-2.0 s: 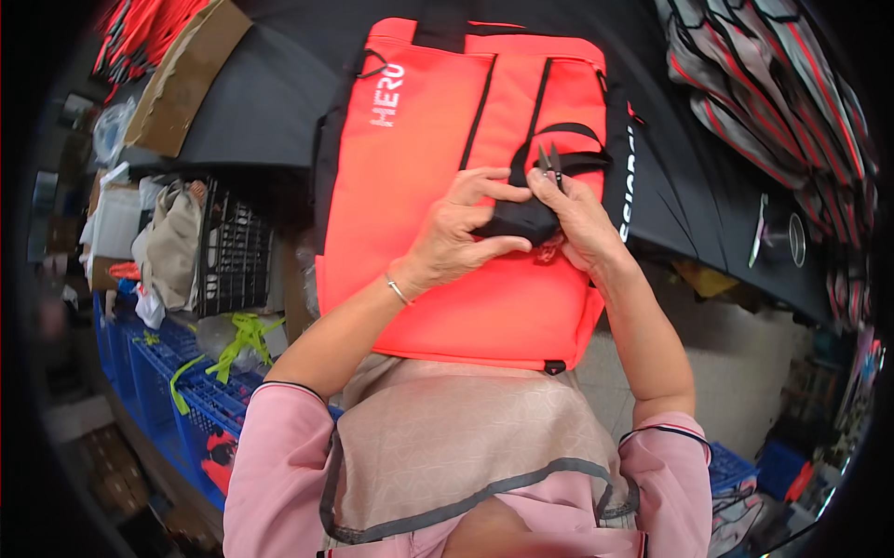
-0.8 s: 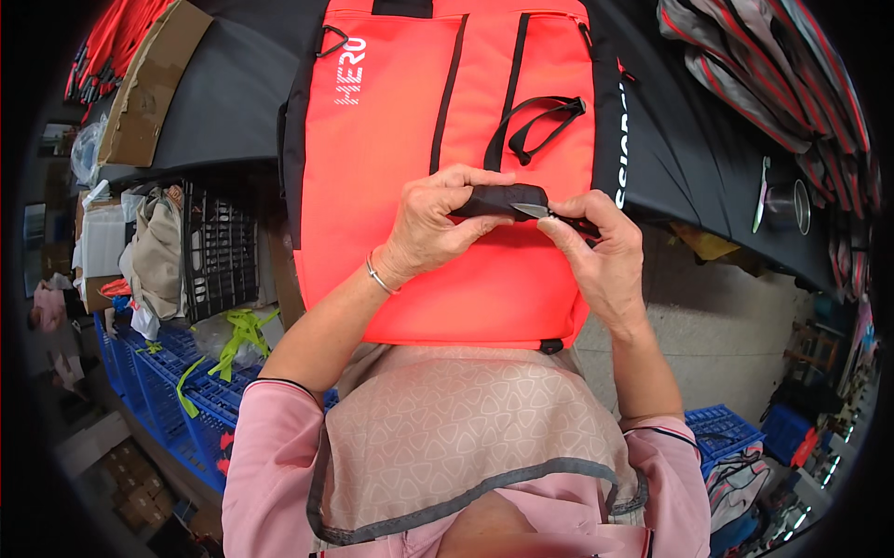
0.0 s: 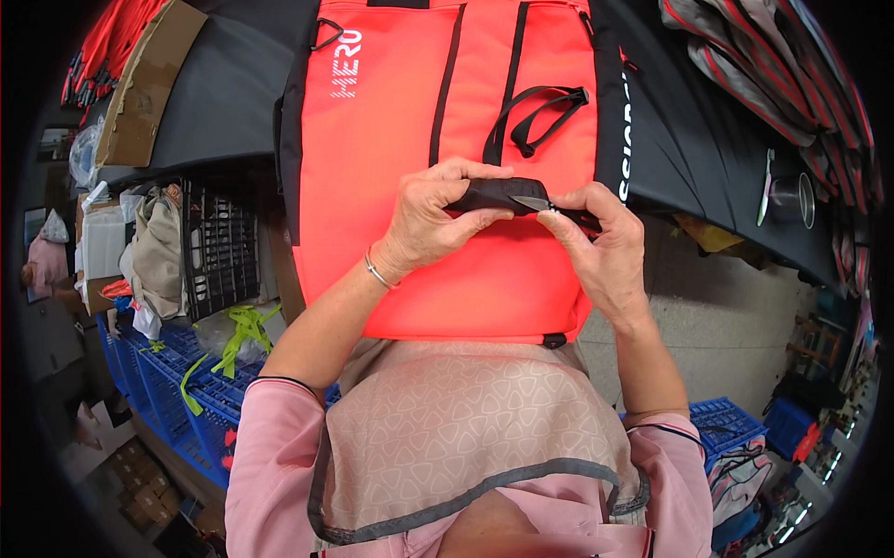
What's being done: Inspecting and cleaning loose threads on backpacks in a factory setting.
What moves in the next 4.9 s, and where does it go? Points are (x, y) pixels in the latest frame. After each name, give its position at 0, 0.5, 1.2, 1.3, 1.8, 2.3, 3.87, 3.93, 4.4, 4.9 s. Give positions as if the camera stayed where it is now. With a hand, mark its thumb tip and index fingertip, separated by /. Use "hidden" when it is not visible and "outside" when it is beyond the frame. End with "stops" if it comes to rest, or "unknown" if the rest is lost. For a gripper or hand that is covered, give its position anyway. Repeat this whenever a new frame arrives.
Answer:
black-handled thread snips: (553, 209) (609, 209) (532, 314) (573, 329) (579, 284) (549, 276) stops
left hand: (500, 213)/(508, 184) (494, 250)/(499, 228) (470, 252)/(439, 200) (468, 252)/(433, 201) (476, 272)/(461, 259) (495, 300)/(495, 265) (459, 263)/(443, 270) (460, 262)/(448, 268) (464, 259)/(462, 260) (464, 256)/(482, 248)
right hand: (544, 220)/(560, 203) (598, 202)/(600, 192) (530, 319)/(517, 294) (572, 339)/(564, 317) (551, 291)/(558, 276) (514, 274)/(519, 253) (534, 290)/(554, 271) (534, 288)/(554, 270) stops

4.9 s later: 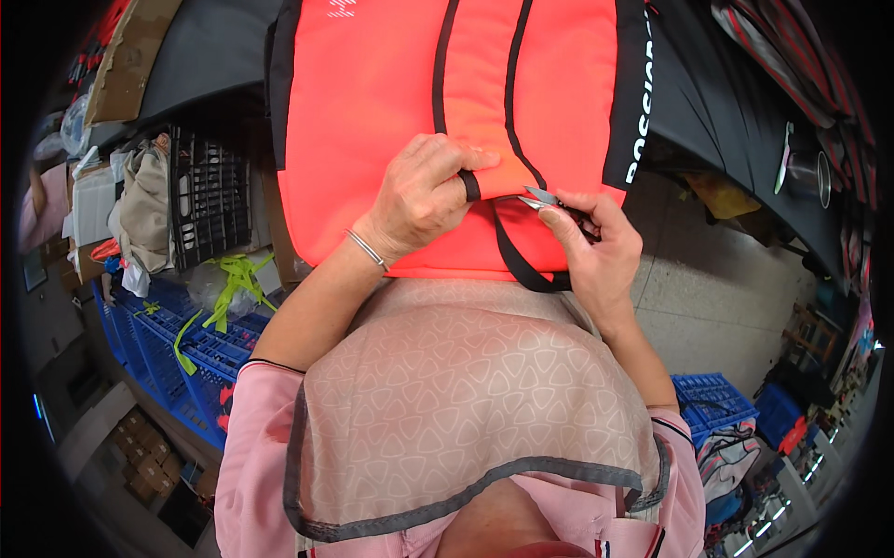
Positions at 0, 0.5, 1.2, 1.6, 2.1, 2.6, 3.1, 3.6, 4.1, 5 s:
black-handled thread snips: (559, 206) (566, 202) (561, 201) (556, 186) (573, 167) (599, 136) (557, 149) (564, 148) (518, 262) (563, 98)
left hand: (467, 184)/(488, 174) (465, 178)/(483, 179) (470, 179)/(498, 172) (477, 180)/(504, 161) (507, 192)/(503, 172) (509, 185)/(512, 163) (513, 185)/(518, 164) (515, 184)/(519, 162) (497, 119)/(488, 162) (522, 135)/(478, 173)
right hand: (545, 214)/(563, 197) (552, 211)/(577, 196) (543, 210)/(567, 192) (537, 194)/(560, 176) (550, 173)/(566, 162) (585, 136)/(588, 132) (545, 160)/(572, 147) (554, 156)/(579, 144) (496, 246)/(525, 217) (549, 100)/(546, 93)

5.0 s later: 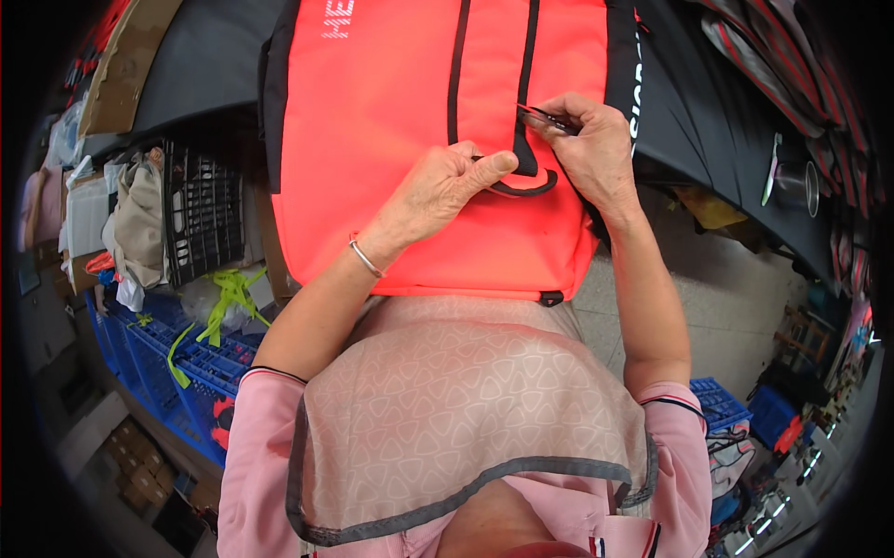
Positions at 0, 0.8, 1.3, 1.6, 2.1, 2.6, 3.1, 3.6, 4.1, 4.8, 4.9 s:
black-handled thread snips: (553, 120) (545, 230) (521, 224) (583, 227) (533, 234) (522, 212) (556, 209) (563, 206) stops
left hand: (512, 160)/(469, 196) (513, 175)/(476, 203) (515, 180)/(489, 203) (510, 178)/(475, 202) (514, 185)/(487, 203) (510, 180)/(471, 201) (508, 171)/(483, 197) (508, 169)/(514, 177) (507, 169)/(516, 179) (510, 167)/(512, 183) (507, 167)/(507, 185)
right hand: (539, 122)/(536, 115) (551, 209)/(528, 198) (532, 202)/(522, 188) (579, 229)/(564, 216) (535, 216)/(522, 199) (540, 206)/(523, 191) (555, 219)/(552, 188) (553, 219)/(571, 194) stops

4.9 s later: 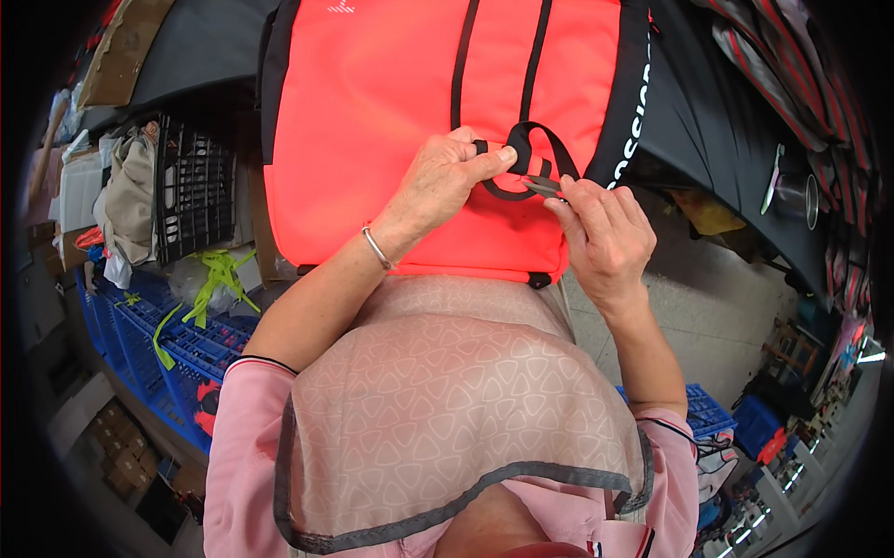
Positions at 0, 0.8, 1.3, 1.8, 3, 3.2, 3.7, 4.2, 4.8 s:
black-handled thread snips: (560, 191) (555, 184) (552, 182) (562, 189) (571, 225) (560, 227) (565, 204) (577, 234) (544, 241)
left hand: (507, 155)/(506, 173) (511, 152)/(510, 169) (513, 152)/(513, 168) (509, 155)/(507, 169) (498, 216)/(518, 204) (494, 220)/(502, 209) (503, 214)/(500, 211) (496, 219)/(507, 212) (494, 226)/(491, 220)
right hand: (549, 204)/(569, 179) (553, 194)/(565, 173) (562, 186)/(567, 178) (560, 194)/(569, 184) (565, 225)/(563, 204) (562, 221)/(561, 208) (559, 208)/(568, 197) (565, 227)/(565, 211) (555, 234)/(560, 222)

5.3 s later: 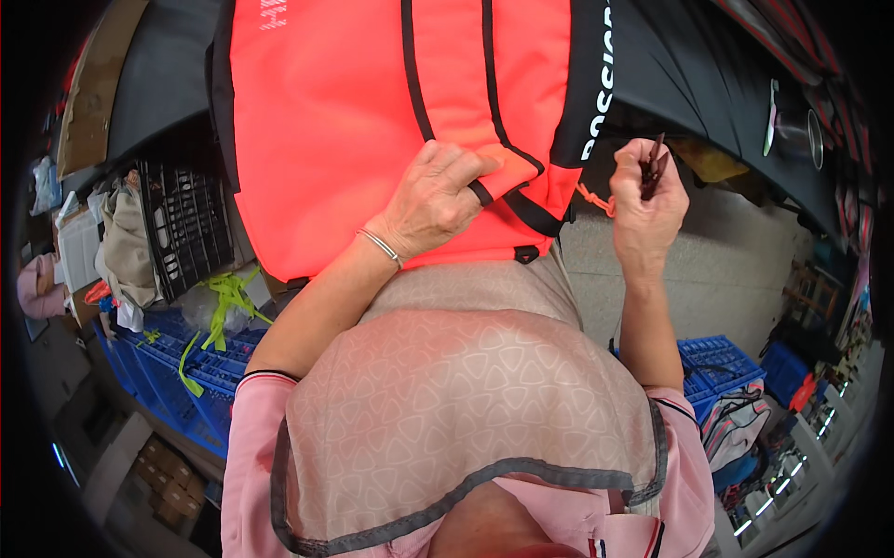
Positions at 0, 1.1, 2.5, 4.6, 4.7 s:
black-handled thread snips: (652, 167) (535, 186) (563, 192) (577, 163) (557, 154)
left hand: (478, 194)/(493, 185) (474, 197)/(473, 201) (485, 191)/(509, 169) (493, 167)/(499, 158) (491, 166)/(496, 159)
right hand: (614, 163)/(618, 161) (532, 193)/(539, 178) (556, 196)/(574, 196) (568, 171)/(583, 156) (548, 164)/(565, 145)

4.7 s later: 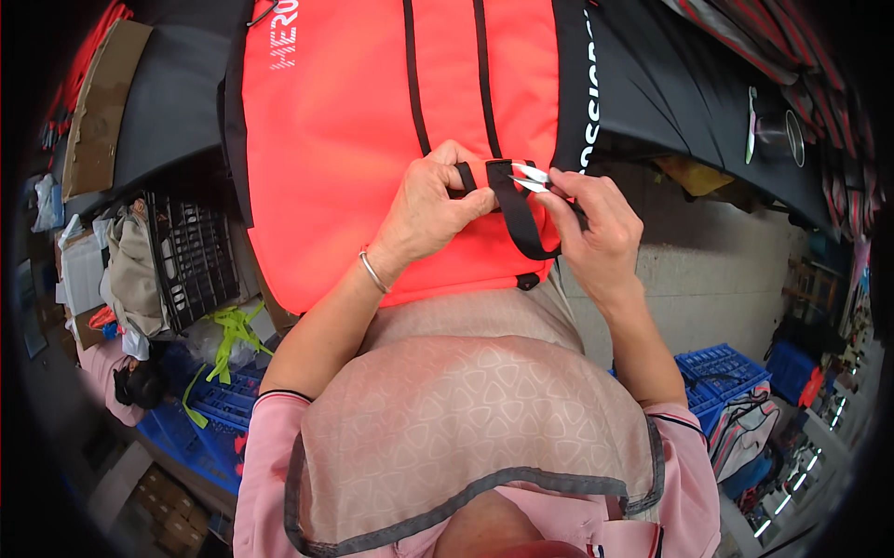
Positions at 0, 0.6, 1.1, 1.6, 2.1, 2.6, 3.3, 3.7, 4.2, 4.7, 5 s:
neon red backpack with black trim: (405, 119) (402, 119) (396, 107) (393, 102) (373, 93) (400, 92) (401, 90) (404, 93) (397, 86) stops
black-handled thread snips: (552, 184) (610, 168) (602, 187) (602, 65) outside outside outside outside outside outside outside
left hand: (492, 198)/(496, 192) (496, 171)/(503, 186) (396, 175)/(404, 178) (283, 159)/(229, 127) (293, 21)/outside (353, 24)/outside outside outside outside stops
right hand: (545, 193)/(559, 175) (576, 174)/(580, 156) (590, 202)/(582, 191) (588, 71)/(594, 77) outside outside outside outside outside outside outside

